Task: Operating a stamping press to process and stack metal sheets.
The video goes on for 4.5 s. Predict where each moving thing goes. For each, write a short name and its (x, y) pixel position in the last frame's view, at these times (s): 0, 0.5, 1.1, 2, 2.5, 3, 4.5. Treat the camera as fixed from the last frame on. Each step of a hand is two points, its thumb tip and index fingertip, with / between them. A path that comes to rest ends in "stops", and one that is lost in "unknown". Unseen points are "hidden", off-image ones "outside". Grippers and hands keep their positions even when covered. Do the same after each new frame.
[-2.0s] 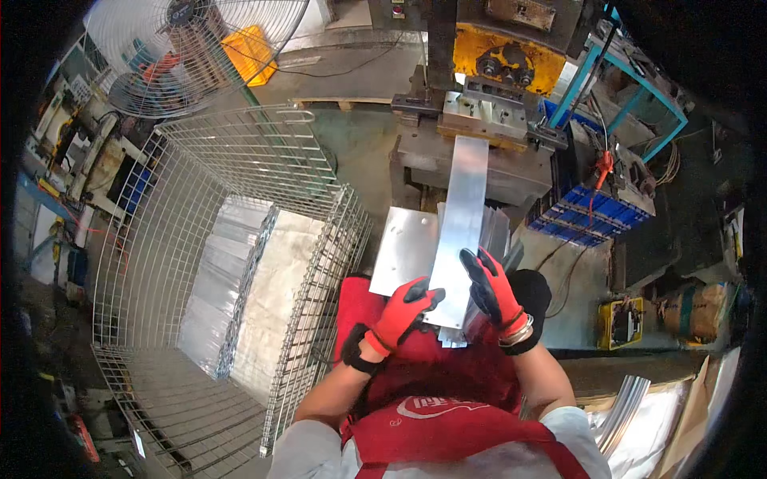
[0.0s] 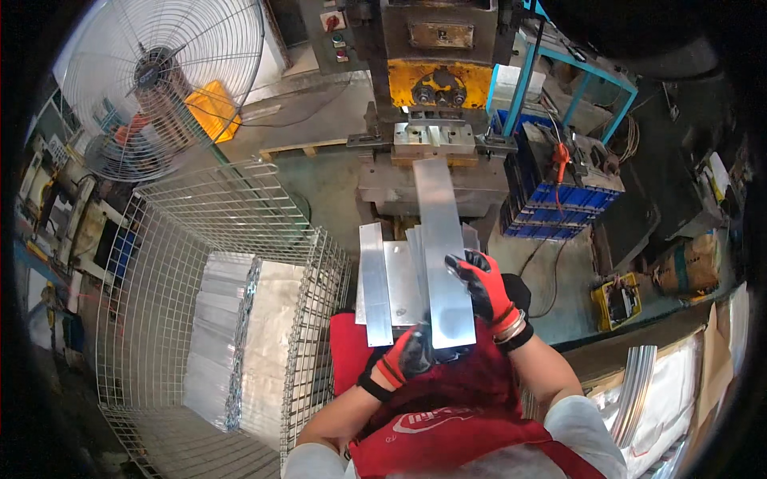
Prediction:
flat silver metal strip: (443, 249) (439, 200) (439, 197) (437, 198) (437, 198) (433, 199) (441, 202)
left hand: (431, 319)/(457, 314) (427, 253)/(439, 252) (436, 240)/(443, 249) (436, 238)/(444, 249) (435, 239)/(445, 251) (423, 249)/(431, 253) (438, 250)/(450, 265)
right hand: (457, 267)/(450, 261) (448, 210)/(442, 210) (452, 219)/(440, 216) (448, 215)/(438, 220) (447, 220)/(438, 222) (443, 233)/(436, 222) (451, 188)/(439, 182)

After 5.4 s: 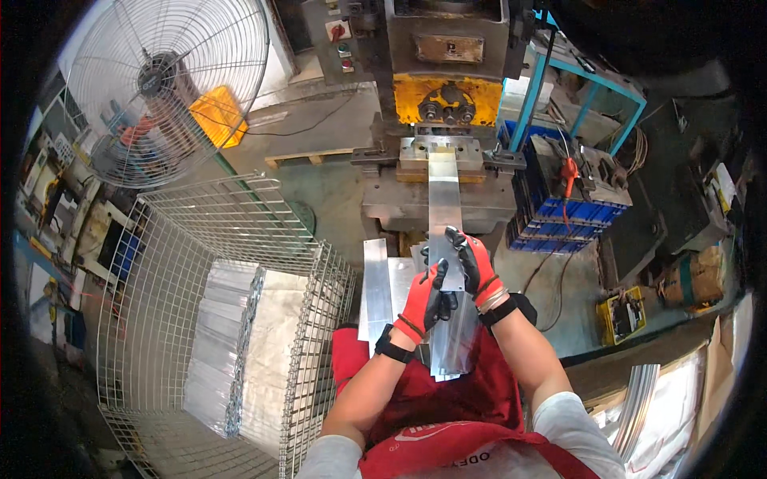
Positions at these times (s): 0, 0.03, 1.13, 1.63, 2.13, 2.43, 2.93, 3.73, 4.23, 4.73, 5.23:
flat silver metal strip: (445, 218) (444, 218) (447, 225) (442, 290) (377, 295) stops
flat silver metal strip: hidden hidden hidden hidden hidden hidden hidden (453, 317) (441, 311) (426, 299) (439, 298)
left hand: (441, 264)/(451, 271) (441, 264)/(451, 271) (443, 288)/(448, 290) (447, 361)/(443, 342) (398, 338)/(361, 321) (393, 340)/(359, 317) (478, 367)/(459, 326) (435, 354)/(432, 332) (423, 355)/(415, 344) (403, 358)/(400, 347) (410, 356)/(410, 349)
right hand: (457, 236)/(445, 231) (456, 235)/(445, 231) (466, 235)/(458, 233) (456, 305)/(439, 296) (493, 301)/(472, 295) (509, 299)/(487, 291) (511, 303)/(500, 294) (475, 325)/(493, 301) (437, 351)/(454, 318) (457, 343)/(467, 317) (471, 323)/(473, 302)

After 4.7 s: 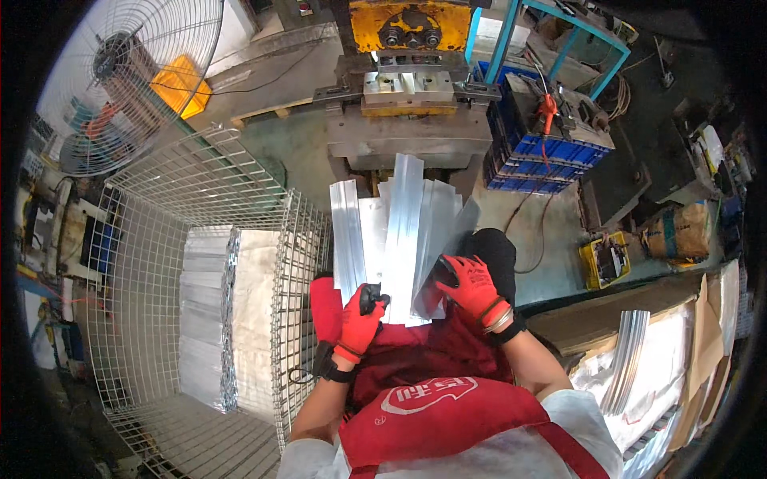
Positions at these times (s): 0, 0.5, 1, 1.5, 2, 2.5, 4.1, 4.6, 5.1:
flat silver metal strip: (401, 238) (415, 236) (429, 203) (417, 155) (415, 152) (415, 152) (412, 150) (435, 235) (430, 175)
left hand: (382, 304)/(379, 292) (389, 301)/(388, 294) (404, 267)/(440, 269) (407, 210)/(417, 216) (412, 198)/(424, 204) (411, 194)/(421, 200) (409, 199)/(420, 204) (379, 277)/(373, 262) (406, 250)/(424, 245)
right hand: (438, 285)/(447, 256) (451, 261)/(451, 240) (445, 199)/(437, 195) (428, 151)/(421, 151) (426, 182)/(415, 175) (426, 176)/(415, 169) (428, 177)/(416, 169) (455, 244)/(449, 222) (438, 163)/(434, 166)

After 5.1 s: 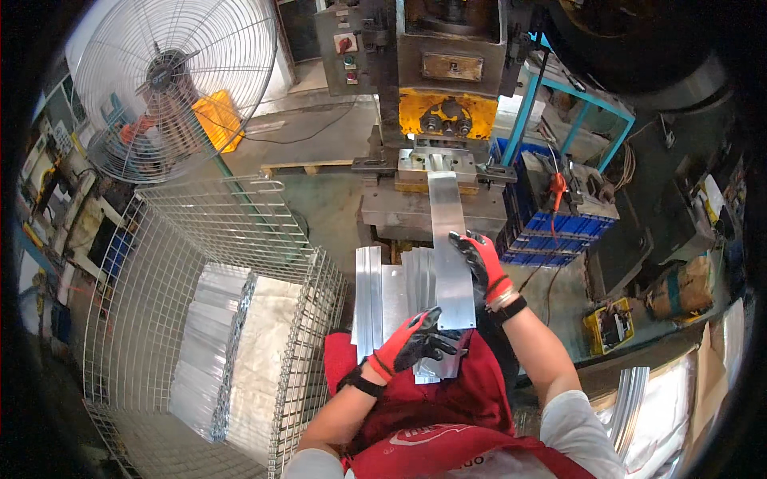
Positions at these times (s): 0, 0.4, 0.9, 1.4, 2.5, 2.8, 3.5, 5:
flat silver metal strip: (451, 249) (440, 228) (439, 228) (440, 227) (448, 250) (425, 300) (379, 307) (384, 299)
left hand: (424, 314)/(440, 310) (436, 272)/(449, 280) (436, 267)/(444, 279) (433, 269)/(445, 274) (444, 313)/(447, 315) (404, 353)/(405, 346) (387, 342)/(370, 345) (449, 336)/(451, 341)
right hand: (458, 239)/(455, 241) (451, 219)/(443, 216) (450, 235)/(441, 231) (450, 234)/(441, 231) (456, 264)/(445, 265) (452, 317)/(442, 306) (491, 319)/(487, 312) (467, 280)/(461, 274)

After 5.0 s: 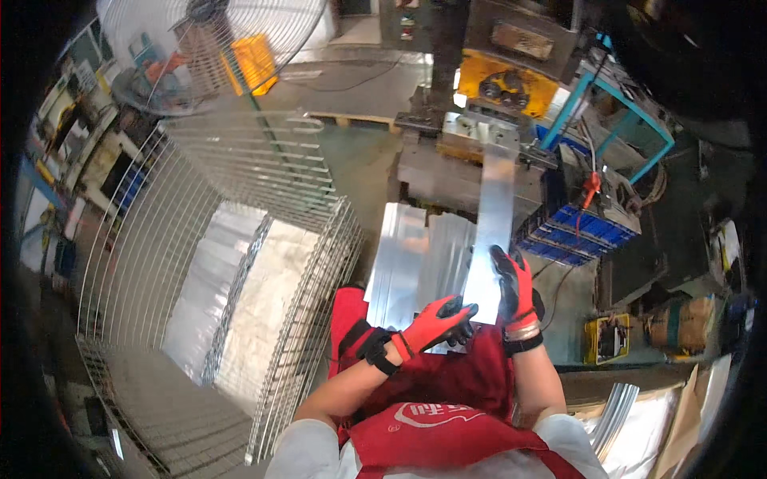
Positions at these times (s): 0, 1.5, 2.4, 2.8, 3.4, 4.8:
flat silver metal strip: (491, 235) (474, 194) (477, 194) (477, 194) (475, 195) (478, 229)
left hand: (470, 308)/(469, 314) (466, 241)/(474, 241) (467, 235)/(474, 248) (467, 235)/(473, 244) (468, 235)/(471, 248) (459, 297)/(468, 287)
right hand: (498, 253)/(493, 246) (484, 212)/(474, 207) (482, 212)/(474, 210) (483, 210)/(474, 210) (482, 212)/(473, 207) (494, 211)/(490, 213)

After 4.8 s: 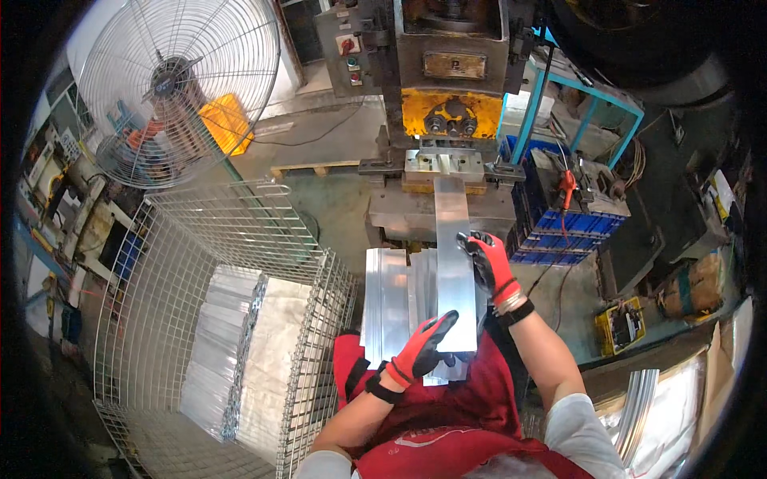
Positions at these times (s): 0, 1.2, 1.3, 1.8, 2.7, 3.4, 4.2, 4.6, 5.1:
flat silver metal strip: (454, 262) (447, 228) (446, 228) (446, 228) (449, 226) (460, 299) (390, 309) stops
left hand: (445, 331)/(455, 319) (444, 270)/(452, 274) (446, 270)/(452, 274) (446, 273)/(453, 271) (446, 268)/(453, 271) (451, 375)/(465, 360) (414, 349)/(386, 342) (468, 367)/(455, 356) (468, 371)/(460, 359)
right hand: (468, 241)/(464, 244) (455, 233)/(446, 233) (455, 235)/(445, 231) (454, 231)/(446, 234) (457, 230)/(453, 242) (469, 311)/(462, 303) (490, 311)/(487, 300) (477, 312)/(481, 300) (482, 311)/(491, 294)

